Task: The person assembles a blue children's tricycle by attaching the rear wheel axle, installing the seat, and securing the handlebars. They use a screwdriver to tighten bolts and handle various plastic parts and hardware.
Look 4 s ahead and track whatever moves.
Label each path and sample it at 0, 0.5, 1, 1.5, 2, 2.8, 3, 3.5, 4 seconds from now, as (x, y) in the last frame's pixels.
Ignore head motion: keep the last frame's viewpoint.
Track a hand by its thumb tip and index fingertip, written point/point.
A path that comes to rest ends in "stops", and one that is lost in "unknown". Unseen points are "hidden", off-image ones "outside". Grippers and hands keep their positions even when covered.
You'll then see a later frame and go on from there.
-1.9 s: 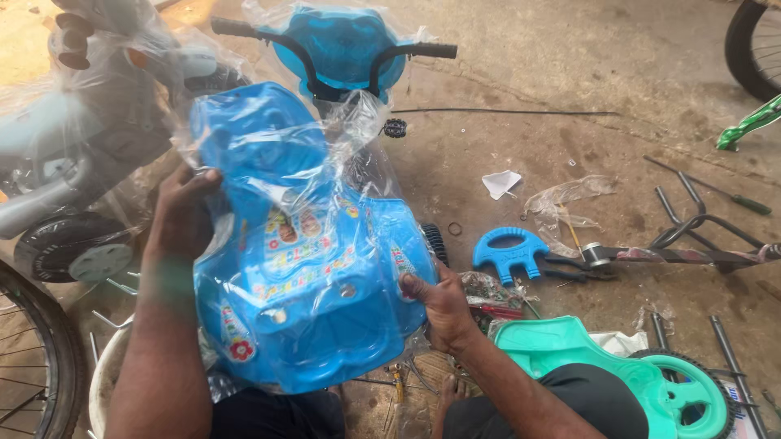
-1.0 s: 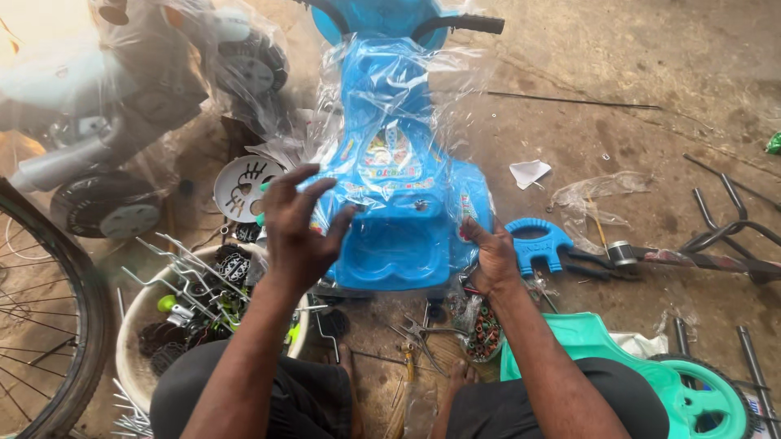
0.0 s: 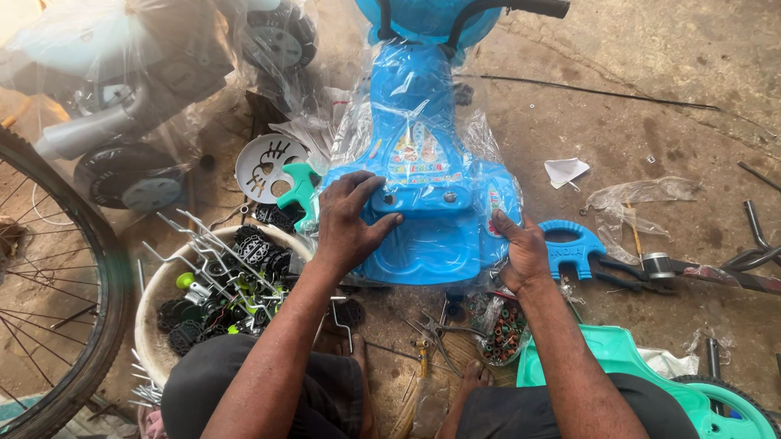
blue plastic tricycle seat body in clear wrap: (419, 165) (418, 165) (417, 166) (458, 139) (615, 209) (577, 242) stops
tricycle frame with black handlebars and blue front shield: (421, 27) (421, 27) (421, 27) (421, 27) (421, 27) (421, 27) (405, 123) (406, 101) (415, 88)
left hand: (397, 221)/(382, 183) (396, 221)/(383, 182) (395, 220)/(382, 181) (364, 182)/(330, 146) (371, 171)/(386, 179) (379, 154)/(395, 181) (359, 142)/(389, 168) (417, 144)/(438, 148) (441, 169)/(449, 132)
right hand: (499, 212)/(491, 202) (498, 214)/(491, 207) (497, 212)/(491, 202) (568, 202)/(557, 203) (664, 278)/(648, 257) (521, 177)/(495, 180) (478, 163)/(439, 177) (464, 150)/(438, 169) (442, 189)/(441, 147)

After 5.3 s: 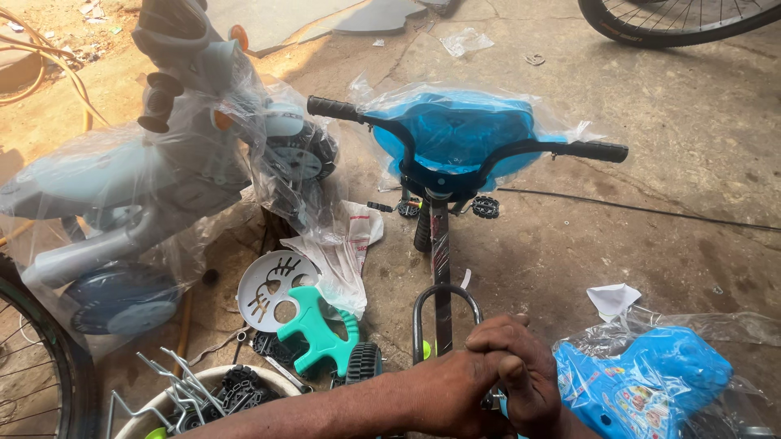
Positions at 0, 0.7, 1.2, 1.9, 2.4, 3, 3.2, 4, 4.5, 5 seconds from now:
blue plastic tricycle seat body in clear wrap: (641, 390) (641, 390) (618, 408) (596, 382) (621, 385) (683, 347) (639, 400) outside outside outside
tricycle frame with black handlebars and blue front shield: (439, 232) (438, 209) (445, 242) stops
left hand: (505, 435)/(515, 380) (472, 348)/(494, 318) (511, 377)/(509, 363) outside outside outside/(547, 304) outside/(540, 319) (471, 413)/(468, 402) (474, 429)/(469, 412) outside/(467, 432)
right hand: (515, 363)/(473, 349) (520, 322)/(468, 286) (697, 363)/(694, 365) outside outside outside outside outside/(742, 408) outside outside

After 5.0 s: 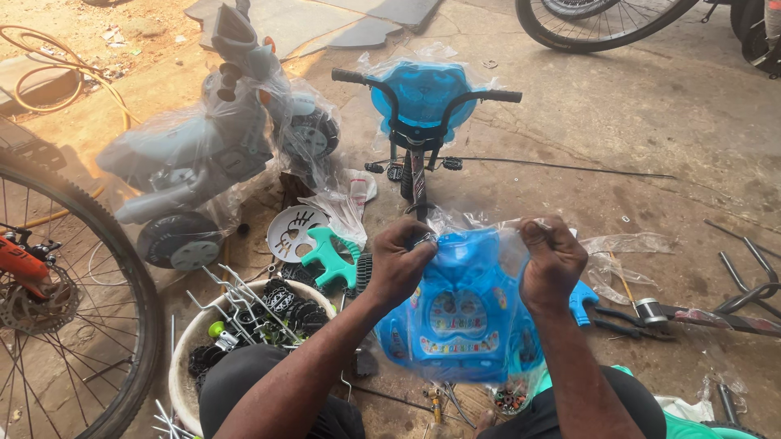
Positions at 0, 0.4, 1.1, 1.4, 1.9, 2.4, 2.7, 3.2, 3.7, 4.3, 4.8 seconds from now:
blue plastic tricycle seat body in clear wrap: (460, 307) (464, 315) (477, 315) (456, 228) (417, 196) (428, 196) (433, 202) (430, 203) (428, 204) (431, 210) (432, 195)
left hand: (435, 241)/(432, 232) (471, 280)/(453, 219) (468, 270)/(466, 266) (385, 130)/(390, 140) (390, 83)/(388, 87) (421, 92)/(421, 96) (423, 106)/(423, 109) (430, 116)/(427, 118) (427, 121)/(428, 113) (424, 124)/(426, 118) (428, 236)/(423, 197)
right hand: (525, 225)/(523, 227) (482, 237)/(483, 234) (487, 227)/(485, 225) (573, 210)/(572, 208) (495, 248)/(501, 239) (496, 249)/(498, 248) (491, 240)/(513, 209) (453, 245)/(459, 206) stops

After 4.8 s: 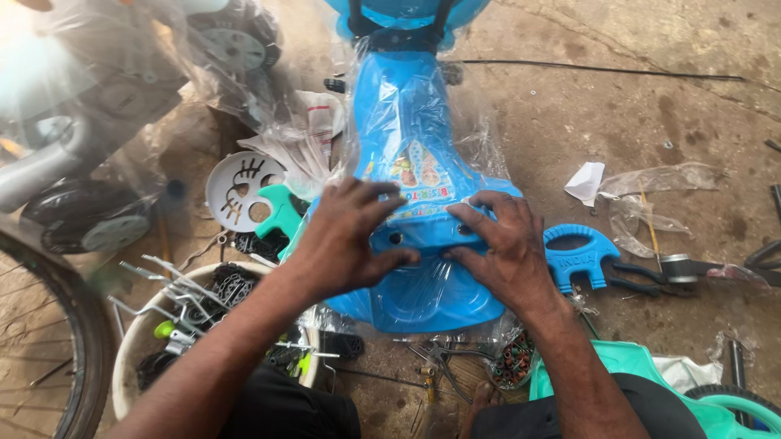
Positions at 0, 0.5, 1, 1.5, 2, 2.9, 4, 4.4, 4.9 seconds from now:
blue plastic tricycle seat body in clear wrap: (412, 195) (414, 199) (414, 204) (413, 197) (414, 203) (409, 208) (398, 201) stops
tricycle frame with black handlebars and blue front shield: (400, 37) (400, 37) (400, 37) (400, 37) (400, 37) (400, 37) (400, 37) (368, 114) (371, 96)
left hand: (407, 262)/(398, 204) (401, 268)/(394, 221) (409, 262)/(391, 217) (404, 255)/(386, 210) (410, 270)/(390, 224) (402, 278)/(390, 238) (358, 263)/(362, 232) (385, 275)/(369, 235) (399, 243)/(384, 234)
right hand: (448, 262)/(451, 210) (446, 266)/(448, 215) (439, 266)/(446, 215) (432, 261)/(447, 210) (433, 272)/(450, 214) (453, 282)/(451, 236) (460, 254)/(452, 215) (438, 253)/(442, 228) (421, 247)/(422, 231)

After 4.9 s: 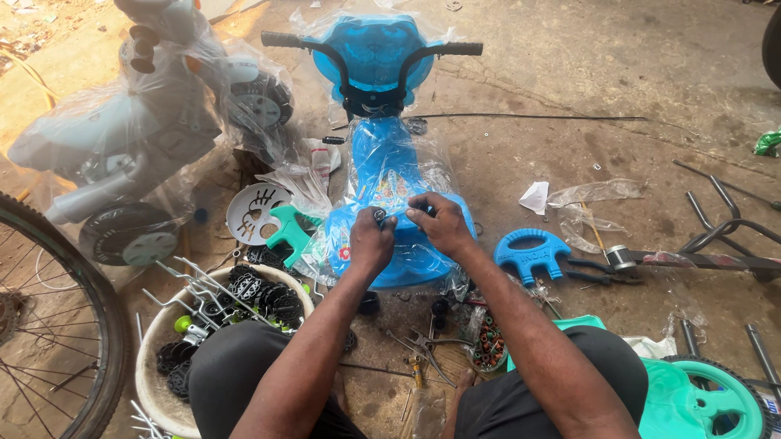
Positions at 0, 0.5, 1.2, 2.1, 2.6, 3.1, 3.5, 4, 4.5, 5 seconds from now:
blue plastic tricycle seat body in clear wrap: (393, 198) (398, 198) (409, 192) (393, 191) (381, 185) (390, 186) stops
tricycle frame with black handlebars and blue front shield: (373, 102) (418, 106) (519, 156) (511, 175) (506, 181) (517, 176) stops
small metal bolt: hidden hidden hidden hidden hidden hidden hidden hidden (526, 311) (510, 300)
left hand: (392, 217)/(381, 212) (388, 195)/(375, 200) (400, 181)/(385, 169) (362, 175)/(356, 165) (349, 170)/(335, 159) (441, 228)/(444, 232) (435, 274)/(438, 267) (451, 269)/(448, 267) (491, 291)/(498, 286) (499, 302)/(502, 298)
right hand: (408, 213)/(409, 205) (409, 208)/(410, 201) (559, 183)/(588, 140) (573, 197)/(573, 159) (570, 204)/(592, 178) (538, 295)/(530, 288) (516, 310)/(514, 310) (519, 315)/(516, 312) (525, 315)/(529, 313) (523, 298)/(523, 297)

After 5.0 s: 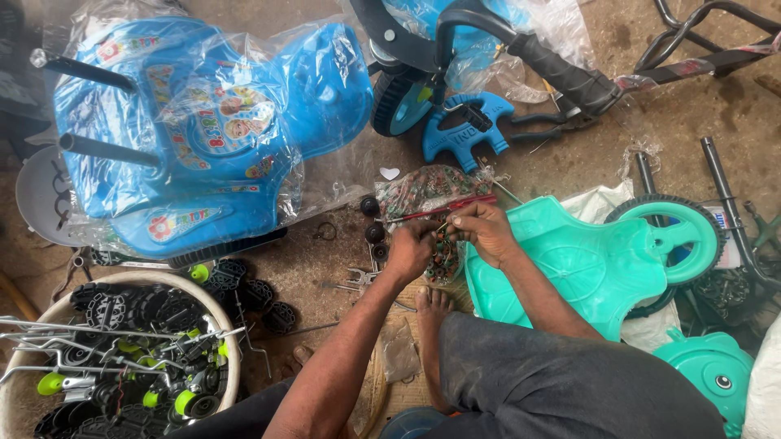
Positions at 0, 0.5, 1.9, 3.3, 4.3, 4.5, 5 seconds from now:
red-handled screwdriver: (461, 204) (461, 204) hidden (477, 180) (491, 158) stops
small metal bolt: (444, 226) (437, 222) (432, 212) (401, 225) (402, 227) (401, 222) (394, 226)
left hand: (432, 233)/(434, 224) (430, 227)/(434, 221) (428, 214)/(433, 212) (404, 225)/(404, 228) (403, 225)/(403, 224) (402, 223)/(403, 220) (396, 224)/(396, 222)
right hand: (458, 218)/(459, 216) (447, 220)/(447, 215) (445, 210)/(439, 204) (483, 195)/(481, 181) (451, 220)/(438, 216) (454, 223)/(439, 220) (448, 220)/(439, 217)

